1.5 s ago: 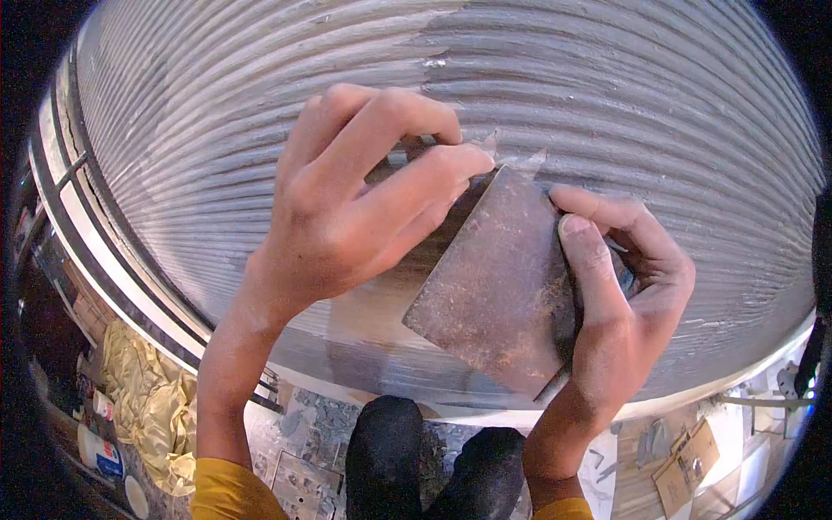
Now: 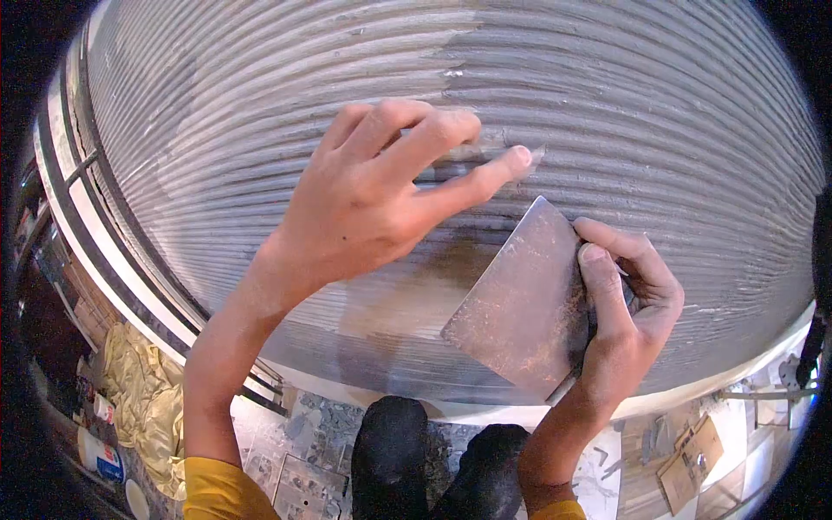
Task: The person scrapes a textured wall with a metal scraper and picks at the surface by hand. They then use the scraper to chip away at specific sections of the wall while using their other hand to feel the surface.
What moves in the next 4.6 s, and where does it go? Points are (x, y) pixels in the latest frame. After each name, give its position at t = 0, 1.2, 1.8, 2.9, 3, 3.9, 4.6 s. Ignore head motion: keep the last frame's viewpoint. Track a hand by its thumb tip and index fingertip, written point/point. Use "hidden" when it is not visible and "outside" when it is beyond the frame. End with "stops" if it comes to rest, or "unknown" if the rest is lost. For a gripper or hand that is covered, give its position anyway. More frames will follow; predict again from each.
rusty rectangular metal scraper: (523, 302) (547, 237) (554, 231) (550, 297) (556, 274) (555, 249) (555, 252)
left hand: (442, 182)/(500, 161) (431, 180)/(485, 156) (439, 179)/(490, 157) (487, 128)/(502, 118) (467, 149)/(492, 136) (461, 184)/(498, 154) (470, 222)/(500, 173)
right hand: (589, 249)/(587, 228) (585, 176)/(573, 162) (593, 174)/(581, 157) (599, 254)/(596, 236) (613, 227)/(607, 210) (598, 183)/(588, 168) (596, 179)/(586, 168)

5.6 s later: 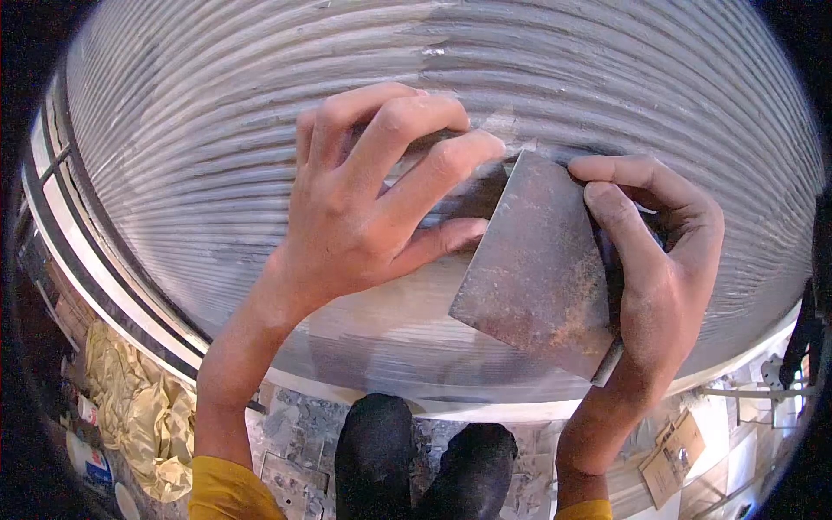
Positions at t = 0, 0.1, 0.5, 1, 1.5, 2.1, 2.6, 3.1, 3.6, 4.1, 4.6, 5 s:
rusty rectangular metal scraper: (541, 266) (541, 265) (537, 262) (511, 254) (510, 256) (501, 250) (549, 310) (540, 281) (516, 258) (507, 249) (524, 278) (540, 332)
left hand: (460, 220)/(482, 150) (458, 221)/(483, 157) (440, 218)/(485, 170) (425, 203)/(486, 163) (445, 204)/(488, 154) (474, 211)/(517, 150) (499, 146)/(529, 114) (493, 131)/(525, 124) (460, 141)/(514, 133) (459, 146)/(516, 141) (501, 137)/(528, 121) (502, 64)/(488, 61)
right hand: (601, 191)/(587, 173) (601, 189)/(586, 170) (596, 184)/(584, 164) (585, 196)/(574, 177) (584, 198)/(571, 175) (585, 200)/(577, 180) (615, 264)/(616, 245) (618, 233)/(614, 214) (590, 195)/(578, 177) (583, 202)/(582, 183) (600, 242)/(603, 220) (602, 301)/(599, 291)

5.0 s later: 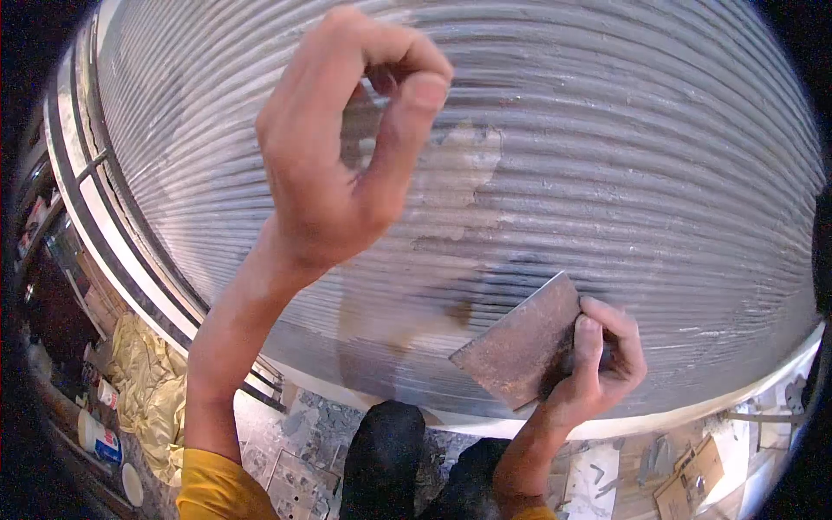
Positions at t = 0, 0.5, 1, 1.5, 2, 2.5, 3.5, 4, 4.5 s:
rusty rectangular metal scraper: (523, 343) (549, 369) (569, 391) (564, 378) (570, 387) (574, 398) (567, 242) (548, 254) (612, 209)
left hand: (433, 84)/(425, 84) (469, 130)/(441, 118) (474, 133)/(453, 138) (465, 123)/(449, 123) (488, 139)/(466, 140) (421, 174)/(401, 161) (431, 235)/(420, 194) (463, 256)/(428, 218) (469, 271)/(443, 213)
right hand: (589, 315)/(587, 304) (610, 339)/(605, 332) (637, 360)/(632, 349) (627, 345)/(623, 335) (630, 355)/(628, 346) (631, 363)/(629, 351) (578, 259)/(594, 238) (558, 236)/(596, 208) (615, 232)/(647, 201)

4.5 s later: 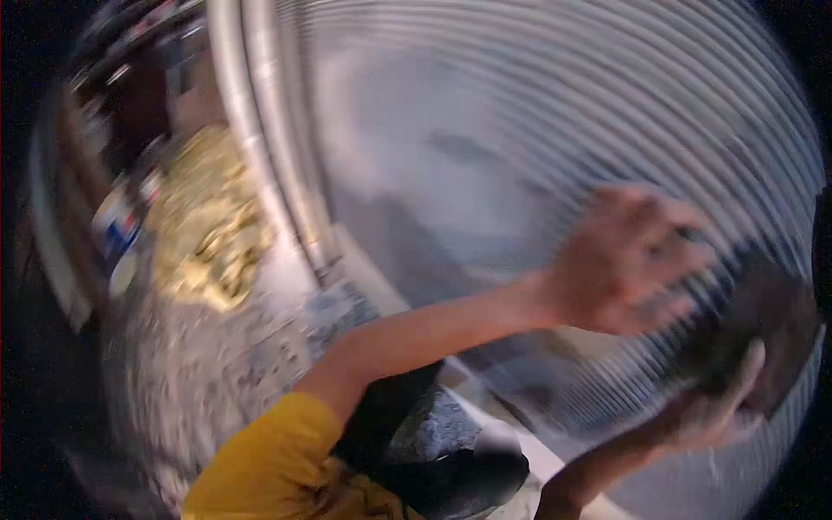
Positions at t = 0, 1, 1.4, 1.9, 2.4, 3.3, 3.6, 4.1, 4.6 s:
rusty rectangular metal scraper: (757, 331) (772, 300) (768, 301) (775, 337) (758, 309) (760, 306) (764, 313) (746, 298) (763, 290)
left hand: (678, 306)/(697, 254) (696, 269)/(733, 229) (696, 267)/(721, 218) (731, 191)/(735, 170) (703, 196)/(725, 191) (696, 208)/(723, 189) (699, 208)/(730, 179) (702, 219)/(726, 195) (693, 214)/(723, 185)
right hand: (753, 348)/(772, 343) (760, 315)/(782, 317) (759, 321)/(781, 320) (769, 343)/(794, 340) (759, 311)/(781, 331) (740, 314)/(766, 323) (744, 320)/(769, 321) (722, 306)/(747, 314) (749, 348)/(775, 312)

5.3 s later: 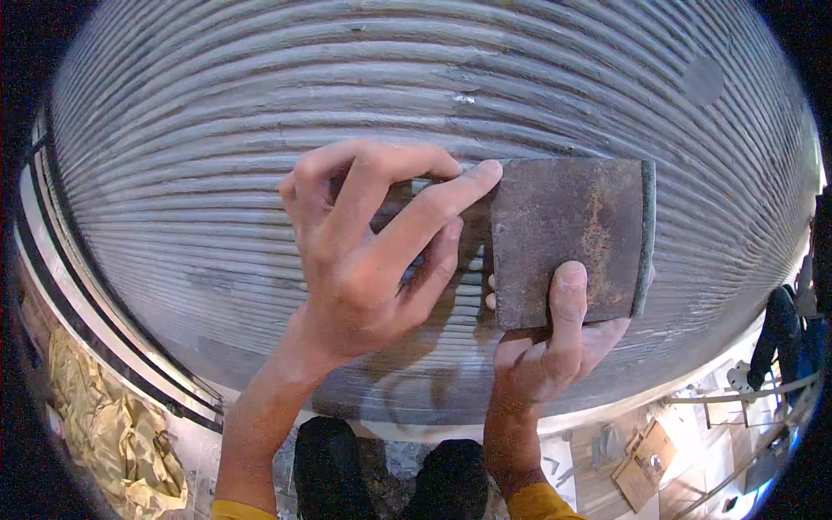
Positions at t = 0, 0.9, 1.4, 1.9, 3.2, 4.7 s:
rusty rectangular metal scraper: (569, 240) (582, 236) (584, 244) (578, 240) (468, 432) (438, 466)
left hand: (431, 219)/(470, 177) (430, 168)/(454, 142) (459, 135)/(449, 128) (440, 152)/(438, 144) (445, 433)/(438, 419) (425, 463)/(420, 454)
right hand: (571, 269)/(610, 237) (572, 256)/(619, 226) (579, 265)/(619, 244) (579, 263)/(613, 251) (479, 156)/(484, 151) (469, 166)/(491, 170)

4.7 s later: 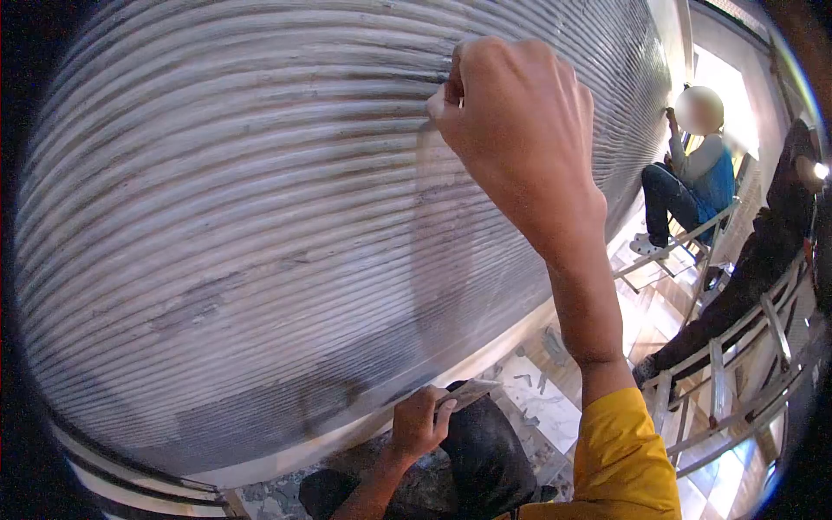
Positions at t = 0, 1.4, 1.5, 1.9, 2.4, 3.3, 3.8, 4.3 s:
rusty rectangular metal scraper: (465, 395) (475, 375) (481, 378) (466, 359) (480, 360) (478, 362) (476, 348) (466, 223)
left hand: (453, 401)/(444, 396) (461, 382)/(451, 374) (466, 384)/(457, 375) (456, 370)/(447, 361) (466, 368)/(459, 360) (467, 371)/(460, 366) (469, 358)/(461, 349) (446, 223)/(430, 183)
right hand: (468, 94)/(481, 94) (498, 100)/(505, 94) (497, 99)/(506, 97) (502, 100)/(511, 96) (494, 152)/(484, 132) (485, 179)/(471, 150) (495, 212)/(496, 180) (487, 207)/(480, 204)

